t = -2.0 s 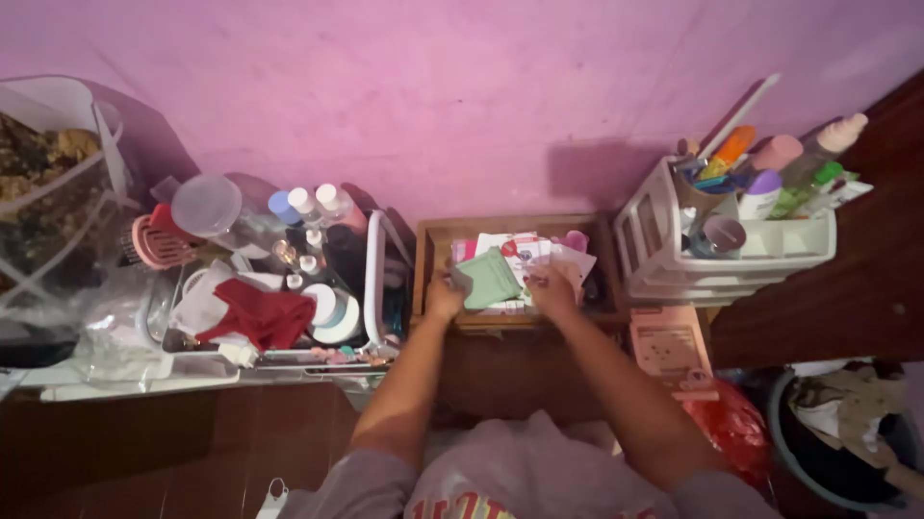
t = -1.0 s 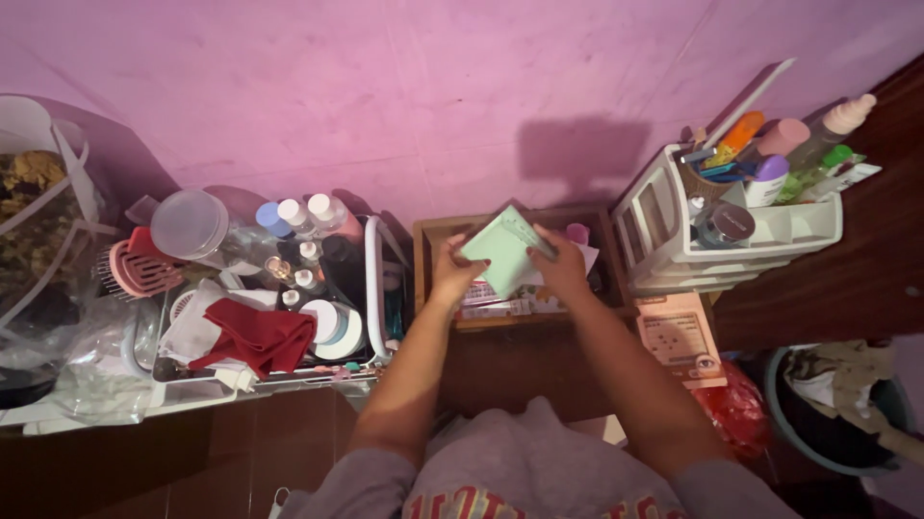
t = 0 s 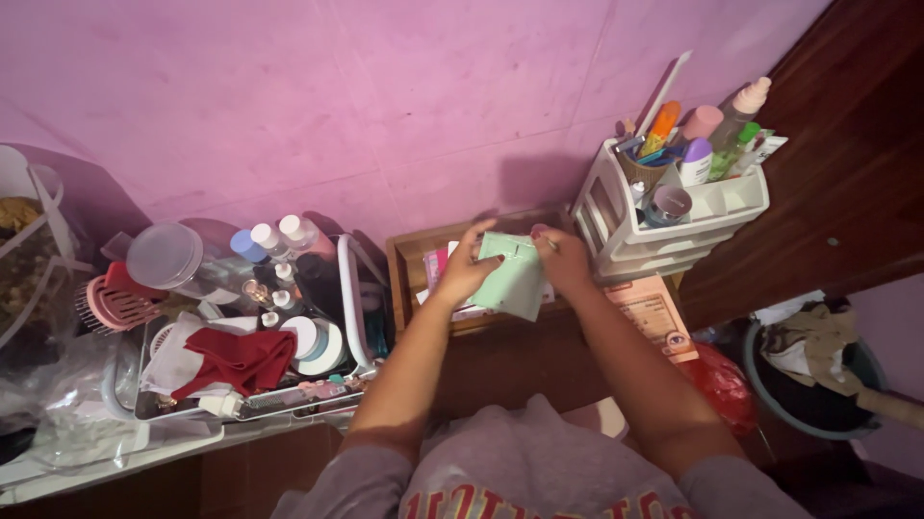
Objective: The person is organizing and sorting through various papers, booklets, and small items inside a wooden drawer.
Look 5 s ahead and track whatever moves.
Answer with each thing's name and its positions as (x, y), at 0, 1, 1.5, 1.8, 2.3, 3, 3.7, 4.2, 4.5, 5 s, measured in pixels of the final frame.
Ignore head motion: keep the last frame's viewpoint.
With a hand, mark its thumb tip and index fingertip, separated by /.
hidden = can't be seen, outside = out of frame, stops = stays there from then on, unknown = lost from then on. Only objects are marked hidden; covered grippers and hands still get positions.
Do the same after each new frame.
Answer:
mint green sachets: (510, 274) (579, 294) (602, 313) (608, 323) (611, 317) (617, 301) (602, 334) (572, 353) (559, 357) (542, 344)
left hand: (501, 259)/(493, 220) (576, 266)/(556, 265) (581, 286)/(561, 274) (572, 299)/(567, 283) (582, 300)/(573, 293) (596, 290)/(583, 293) (591, 314)/(576, 301) (551, 332)/(546, 324) (542, 352)/(527, 335) (524, 343)/(509, 326)
right hand: (534, 233)/(532, 237) (579, 271)/(590, 271) (617, 297)/(635, 264) (625, 305)/(634, 277) (630, 303)/(638, 280) (636, 285)/(642, 265) (606, 314)/(625, 280) (589, 333)/(590, 307) (576, 338)/(583, 319) (571, 358)/(564, 329)

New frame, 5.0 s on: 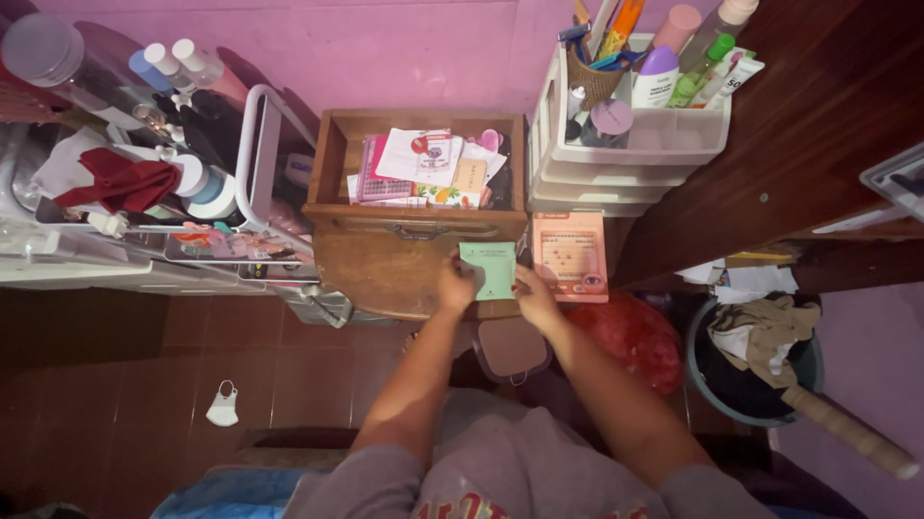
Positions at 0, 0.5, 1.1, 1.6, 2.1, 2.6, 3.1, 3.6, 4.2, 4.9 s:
white paper receipts: (416, 157) (416, 157) (416, 157) (416, 157) (429, 146) (430, 150) (448, 123) (439, 135) (432, 140) (426, 195)
left hand: (469, 266)/(459, 246) (471, 277)/(457, 258) (441, 224)/(433, 216) (403, 177)/(395, 160) (411, 170)/(401, 150) (416, 182)/(411, 170) (421, 145)/(418, 135) (441, 128)/(444, 129) (405, 123)/(414, 121) (428, 200)/(386, 160)
right hand: (514, 291)/(515, 261) (507, 278)/(508, 261) (504, 217)/(504, 213) (476, 184)/(481, 184) (464, 174)/(483, 172) (468, 174)/(482, 174) (495, 142)/(503, 140) (497, 135)/(504, 123) (487, 154)/(487, 142) (472, 199)/(470, 195)

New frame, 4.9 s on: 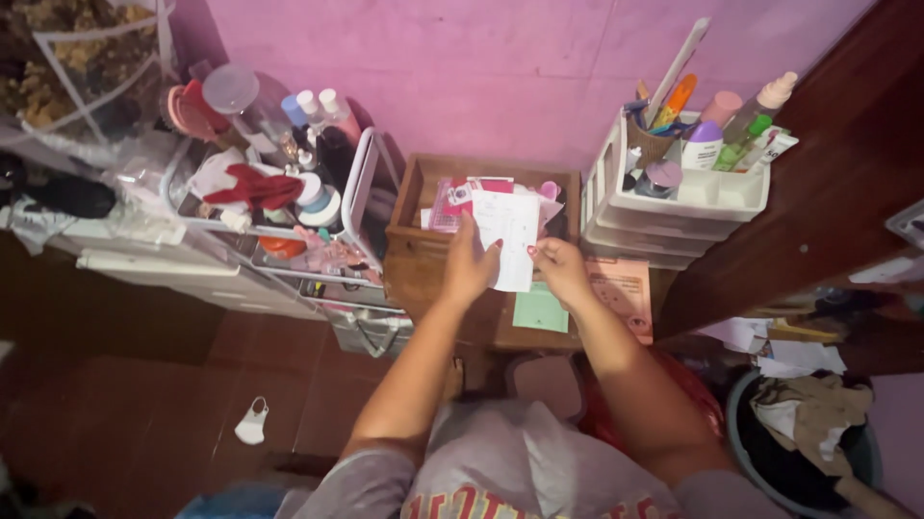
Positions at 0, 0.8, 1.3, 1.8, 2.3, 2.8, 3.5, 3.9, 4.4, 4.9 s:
white paper receipts: (505, 239) (445, 279) (384, 278) (331, 291) (365, 283) (409, 303) (434, 306) (433, 300) (436, 312) (436, 312)
left hand: (501, 244)/(469, 209) (460, 263)/(422, 239) (353, 266)/(357, 246) (350, 287)/(311, 257) (362, 280)/(362, 275) (393, 309)/(391, 295) (413, 317)/(412, 301) (415, 314)/(409, 299) (407, 291)/(407, 282) (459, 269)/(456, 271)
right hand: (531, 248)/(528, 245) (453, 284)/(457, 268) (408, 278)/(411, 265) (329, 320)/(340, 275) (361, 296)/(382, 265) (419, 321)/(435, 297) (452, 323)/(461, 305) (447, 317)/(456, 304) (462, 307)/(469, 294) (521, 269)/(527, 267)

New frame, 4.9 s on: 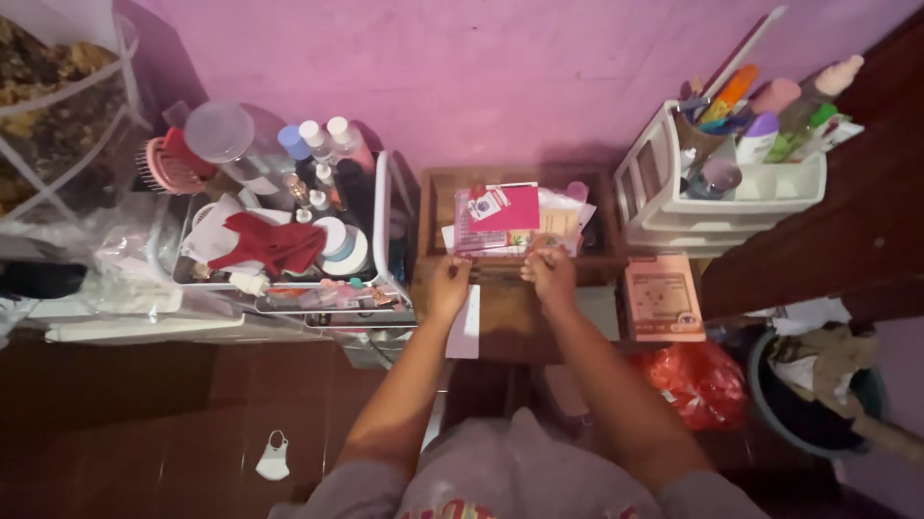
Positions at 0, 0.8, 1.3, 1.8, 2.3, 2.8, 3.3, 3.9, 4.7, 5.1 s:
magenta pregnancy booklet: (510, 209) (510, 185) (504, 190) (499, 152) (499, 185) (474, 214) (465, 253) (454, 281) (436, 294) (441, 284)
left hand: (470, 261)/(467, 263) (507, 218)/(502, 193) (509, 211)/(502, 202) (493, 173)/(496, 171) (496, 176)/(490, 173) (468, 198)/(457, 188) (457, 248)/(451, 238) (443, 273)/(437, 265) (430, 289)/(418, 278) (435, 288)/(419, 270)
right hand: (531, 252)/(534, 248) (525, 209)/(526, 204) (516, 201)/(516, 199) (526, 184)/(528, 182) (515, 182)/(513, 167) (497, 208)/(497, 204) (490, 250)/(488, 244) (475, 281)/(475, 270) (444, 300)/(448, 288) (443, 297)/(449, 284)

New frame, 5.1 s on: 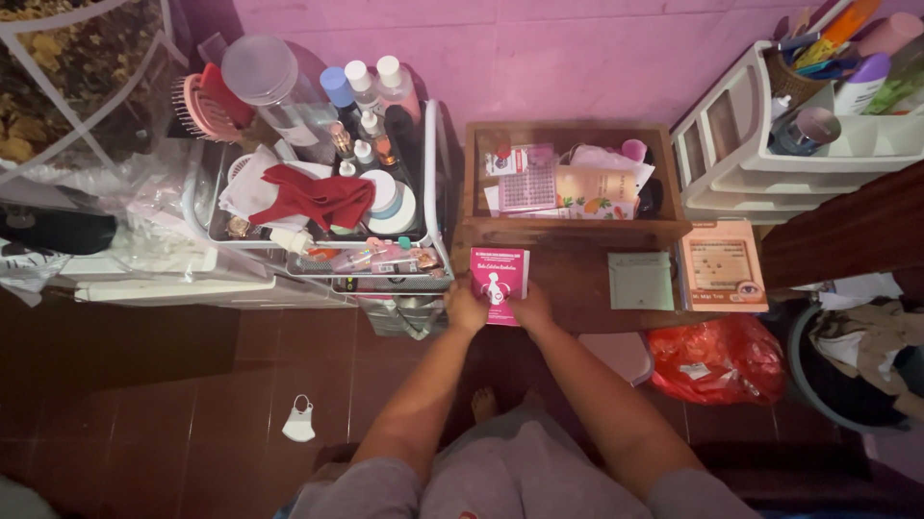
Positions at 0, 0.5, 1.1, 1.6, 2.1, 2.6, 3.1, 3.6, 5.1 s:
pink false eyelash pack: (527, 179) (527, 179) (527, 179) (527, 179) (527, 179) (527, 179) (530, 198) (534, 187) (557, 219)
left hand: (490, 290)/(471, 269) (492, 281)/(482, 280) (493, 287)/(477, 269) (500, 249)/(495, 231) (527, 216)/(522, 217) (554, 195)/(545, 195) (523, 206)/(492, 196) (520, 179)/(489, 179) (528, 201)/(529, 191)
right hand: (502, 302)/(507, 287) (506, 292)/(511, 290) (503, 298)/(513, 285) (561, 242)/(566, 230) (600, 201)/(594, 200) (605, 185)/(604, 175) (550, 210)/(548, 199) (552, 196)/(556, 181) (569, 229)/(579, 198)

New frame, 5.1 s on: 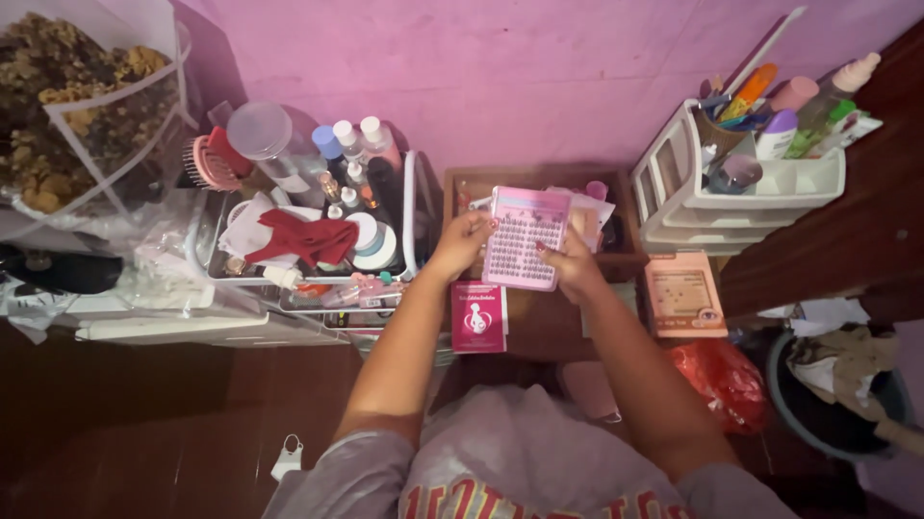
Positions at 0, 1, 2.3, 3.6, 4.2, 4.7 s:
pink false eyelash pack: (525, 239) (530, 264) (657, 253) (657, 280) (655, 287) (656, 290)
left hand: (499, 224)/(501, 215) (501, 214)/(509, 224) (637, 241)/(633, 238) (697, 331)/(663, 270) (672, 340)/(665, 278) (674, 344)/(666, 281)
right hand: (536, 248)/(544, 220) (566, 246)/(570, 236) (696, 249)/(688, 242) (685, 285)/(683, 264) (672, 303)/(680, 276) (683, 295)/(689, 272)

